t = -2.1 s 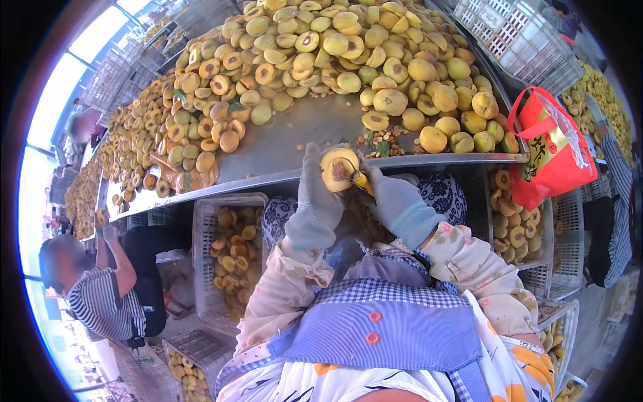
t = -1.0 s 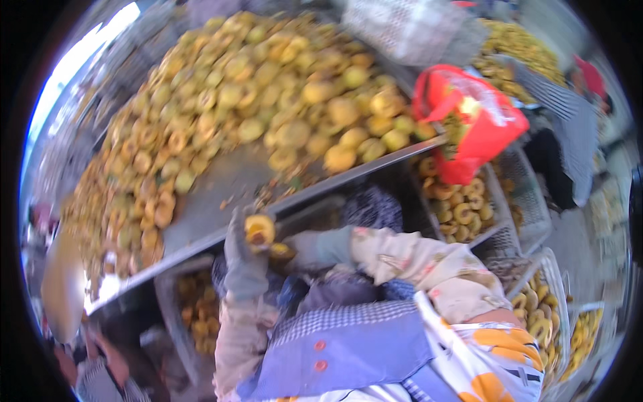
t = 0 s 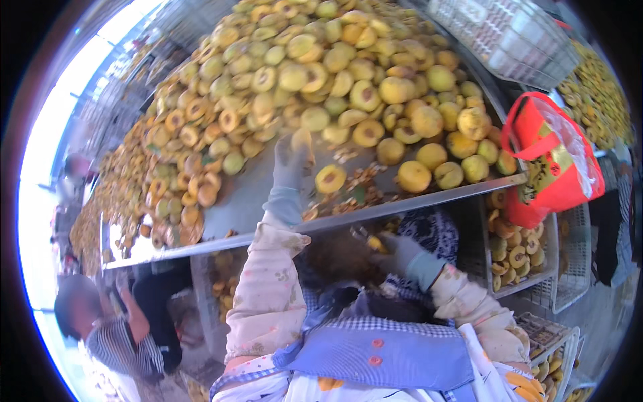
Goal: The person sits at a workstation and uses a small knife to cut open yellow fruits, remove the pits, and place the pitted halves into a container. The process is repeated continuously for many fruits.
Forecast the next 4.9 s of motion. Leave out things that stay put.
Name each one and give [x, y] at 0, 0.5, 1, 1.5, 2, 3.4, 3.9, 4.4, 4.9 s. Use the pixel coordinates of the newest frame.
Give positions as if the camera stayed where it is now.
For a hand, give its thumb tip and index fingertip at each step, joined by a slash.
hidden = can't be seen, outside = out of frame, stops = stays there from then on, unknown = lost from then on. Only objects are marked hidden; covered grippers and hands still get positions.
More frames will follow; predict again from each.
yellow-handled pitting knife: [371, 240] [316, 226] [314, 251] [327, 251] [326, 284] [342, 231] [316, 245] [315, 264] [354, 265]
large yellow peach half: [302, 147] [281, 225] [277, 246] [294, 246] [310, 260] hidden hidden hidden hidden
yellow peach half: [330, 179] [330, 179] [330, 179] [330, 179] [330, 179] [272, 194] [287, 242] [295, 247] hidden
left hand: [303, 143]/[299, 139] [246, 216]/[280, 202] [264, 236]/[264, 221] [296, 229]/[291, 219] [315, 242]/[320, 227] [249, 187]/[269, 182] [254, 231]/[272, 220] [270, 227]/[296, 225] [269, 216]/[265, 198]
right hand: [371, 255]/[377, 239] [319, 244]/[329, 223] [322, 273]/[328, 250] [334, 267]/[333, 246] [341, 307]/[345, 305] [344, 248]/[349, 225] [325, 265]/[326, 235] [326, 304]/[326, 300] [366, 277]/[368, 267]

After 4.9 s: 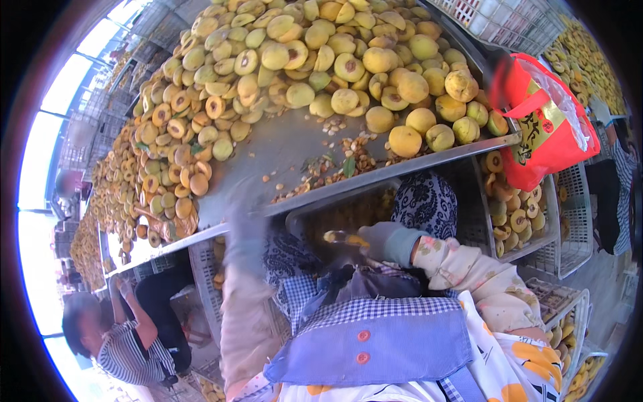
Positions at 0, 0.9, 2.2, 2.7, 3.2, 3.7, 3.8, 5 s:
yellow-handled pitting knife: [352, 239] [329, 202] [342, 232] [356, 239] [367, 230] [381, 215] [383, 216] [389, 220]
yellow peach half: [345, 100] [290, 192] [331, 217] [218, 243] hidden hidden hidden hidden
whole yellow peach: hidden hidden hidden hidden hidden [464, 99] [480, 107] [486, 120]
left hand: [260, 198]/[254, 180] [249, 184]/[284, 173] [318, 195]/[328, 193] [216, 238]/[215, 233] [409, 106]/[417, 79] [461, 81]/[464, 85] [486, 119]/[484, 93] [367, 109]/[371, 98]
right hand: [365, 250]/[366, 240] [335, 219]/[342, 199] [341, 260]/[339, 254] [373, 242]/[367, 234] [373, 241]/[376, 233] [385, 229]/[385, 217] [388, 230]/[387, 219] [390, 233]/[393, 224]

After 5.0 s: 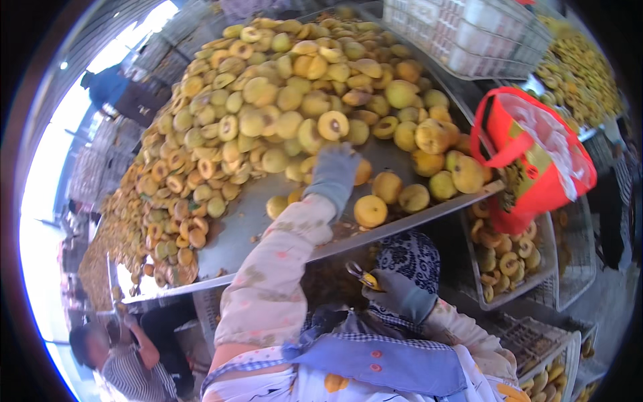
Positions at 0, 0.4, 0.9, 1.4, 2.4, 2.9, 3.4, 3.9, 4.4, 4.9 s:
yellow-handled pitting knife: [367, 278] [369, 271] [305, 267] [297, 298] [349, 285] [335, 287] [323, 289] [319, 293] [316, 292] [310, 308]
yellow peach half: hidden [312, 168] [277, 260] [266, 299] [200, 308] hidden hidden hidden hidden hidden
small pale peach half: [277, 207] [277, 207] [277, 207] [277, 207] [277, 207] [267, 202] [279, 282] [285, 290] [288, 289] [295, 290]
left hand: [349, 168]/[353, 155] [307, 166]/[298, 152] [245, 256]/[260, 242] [244, 289]/[265, 281] [204, 295]/[200, 291] [270, 205]/[267, 193] [253, 272]/[272, 260] [262, 281]/[276, 266] [267, 289]/[279, 269] [284, 278]/[291, 269]
right hand: [366, 292]/[371, 282] [365, 288]/[370, 274] [308, 283]/[315, 260] [303, 320]/[300, 306] [360, 294]/[363, 282] [339, 301]/[347, 288] [324, 310]/[331, 290] [322, 309]/[331, 291] [315, 310]/[322, 290] [311, 332]/[314, 326]

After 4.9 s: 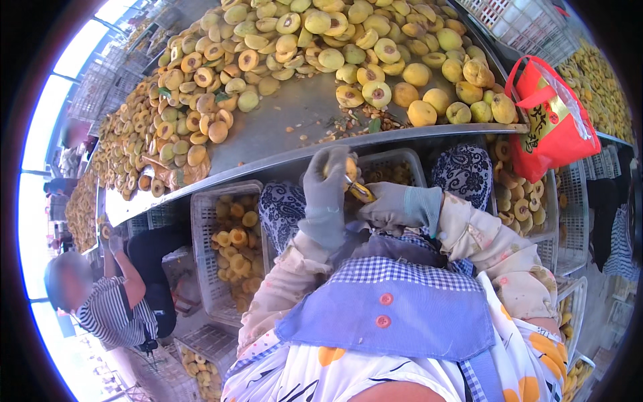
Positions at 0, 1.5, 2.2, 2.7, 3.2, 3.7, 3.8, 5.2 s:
yellow-handled pitting knife: [360, 191] [377, 185] [363, 140] [358, 172] [368, 194] [380, 192] [383, 189] [371, 183]
yellow peach half: [349, 95] [349, 95] [338, 120] [344, 151] [273, 161] hidden hidden hidden
greenish peach half: [377, 93] [377, 93] [377, 93] [377, 93] [377, 93] [377, 93] [381, 93] [360, 162]
left hand: [340, 151]/[344, 148] [276, 142]/[264, 133] [307, 107]/[329, 107] [327, 129]/[338, 130] [250, 151]/[260, 147] [371, 99]/[354, 89] [380, 95]/[362, 89] [363, 148]/[366, 150]
right hand: [359, 219]/[359, 216] [382, 195]/[388, 185] [364, 154]/[372, 133] [353, 193]/[353, 173] [379, 208]/[381, 193] [384, 202]/[387, 194] [387, 199]/[391, 191] [376, 198]/[381, 204]

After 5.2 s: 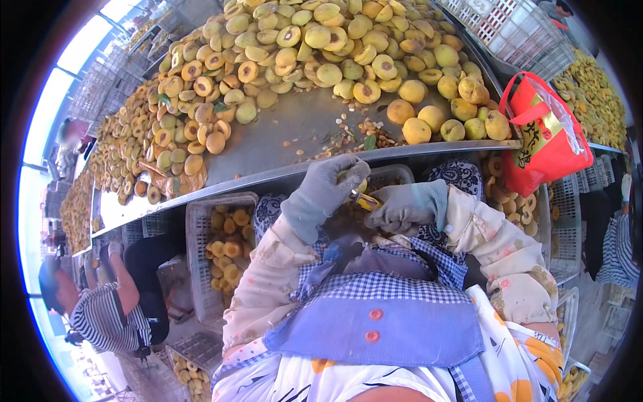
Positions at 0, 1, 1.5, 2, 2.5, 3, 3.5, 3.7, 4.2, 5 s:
yellow-handled pitting knife: [366, 201] [368, 213] [370, 189] [367, 189] [365, 203] [376, 200] [375, 207] [368, 194] [366, 167] [364, 176]
orange peach half: [400, 112] [401, 116] [348, 157] [346, 175] [356, 180] hidden hidden hidden hidden hidden
yellow peach half: [412, 91] [412, 91] [412, 91] [412, 91] [412, 91] [412, 91] [414, 88] [381, 101] [347, 154] [345, 165]
left hand: [359, 167]/[361, 168] [397, 120]/[408, 106] [327, 143]/[347, 145] [316, 159]/[340, 153] [348, 162]/[353, 159] [219, 184]/[206, 182] [415, 108]/[414, 90] [385, 100]/[384, 90] [320, 132]/[344, 131] [318, 140]/[337, 143]
right hand: [370, 216]/[374, 222] [374, 222]/[377, 216] [371, 206]/[372, 188] [371, 207]/[378, 191] [374, 216]/[382, 223] [384, 211]/[388, 203] [370, 208]/[374, 203] [373, 204]/[376, 196] [368, 184]/[375, 164] [365, 194]/[373, 177]

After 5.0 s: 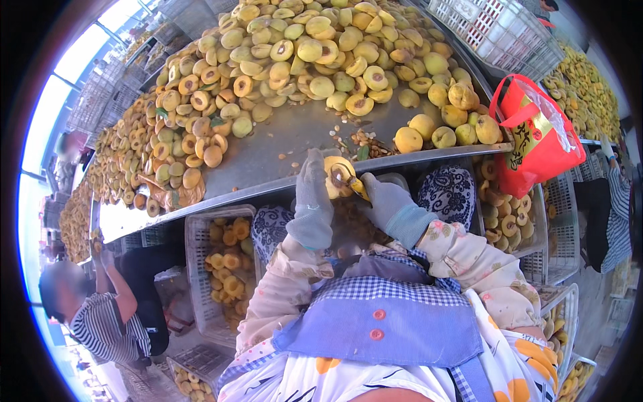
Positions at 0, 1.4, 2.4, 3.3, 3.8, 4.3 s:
yellow-handled pitting knife: [357, 186] [341, 199] [370, 218] [366, 217] [361, 215] [367, 222]
left hand: [311, 153]/[330, 154] [309, 154]/[324, 156] [345, 167]/[336, 149] [415, 100]/[414, 82] [422, 105]/[426, 85] [473, 86]/[483, 79]
right hand: [359, 203]/[366, 186] [339, 217]/[337, 202] [381, 225]/[380, 219] [374, 223]/[374, 219] stops

